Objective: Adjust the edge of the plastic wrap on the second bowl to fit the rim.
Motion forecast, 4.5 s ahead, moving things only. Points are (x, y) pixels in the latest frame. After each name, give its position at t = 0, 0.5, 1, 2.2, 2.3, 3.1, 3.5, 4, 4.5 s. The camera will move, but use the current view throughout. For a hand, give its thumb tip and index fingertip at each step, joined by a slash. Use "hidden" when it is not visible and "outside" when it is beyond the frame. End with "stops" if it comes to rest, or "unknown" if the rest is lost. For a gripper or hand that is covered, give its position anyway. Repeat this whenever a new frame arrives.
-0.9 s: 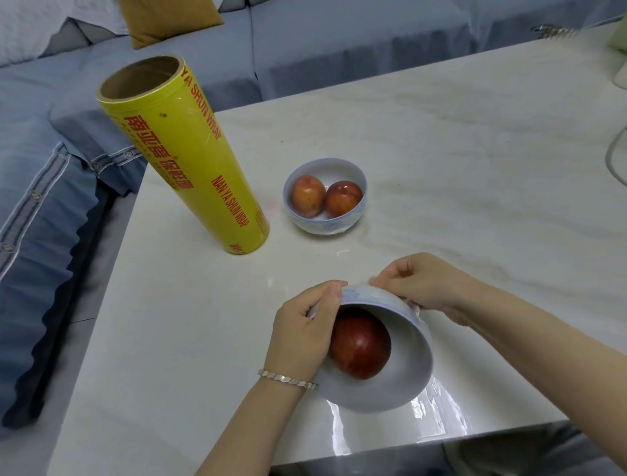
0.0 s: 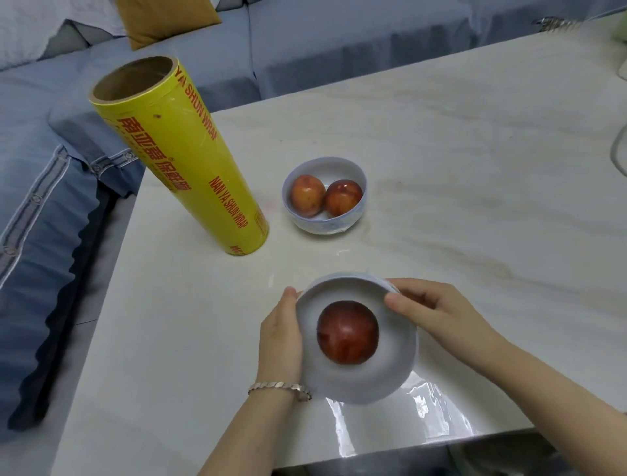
pale blue bowl with one large nectarine: (355, 339) (365, 344) (366, 347) (362, 347) (365, 348) (366, 347) (365, 345) stops
clear plastic wrap sheet: (355, 332) (367, 336) (371, 336) (365, 338) (367, 339) (369, 339) (368, 337) (366, 338) (362, 338)
left hand: (295, 284)/(312, 309) (323, 269)/(327, 311) (322, 272)/(323, 304) (318, 273)/(342, 294) (321, 275)/(348, 293) (324, 273)/(351, 289) (319, 271)/(338, 294) (313, 272)/(341, 294) (305, 278)/(329, 323)
right hand: (386, 297)/(363, 290) (375, 278)/(384, 291) (382, 263)/(411, 279) (376, 274)/(383, 286) (373, 282)/(384, 298) (374, 264)/(383, 274) (385, 295)/(390, 296) (403, 305)/(385, 318) (380, 282)/(378, 297)

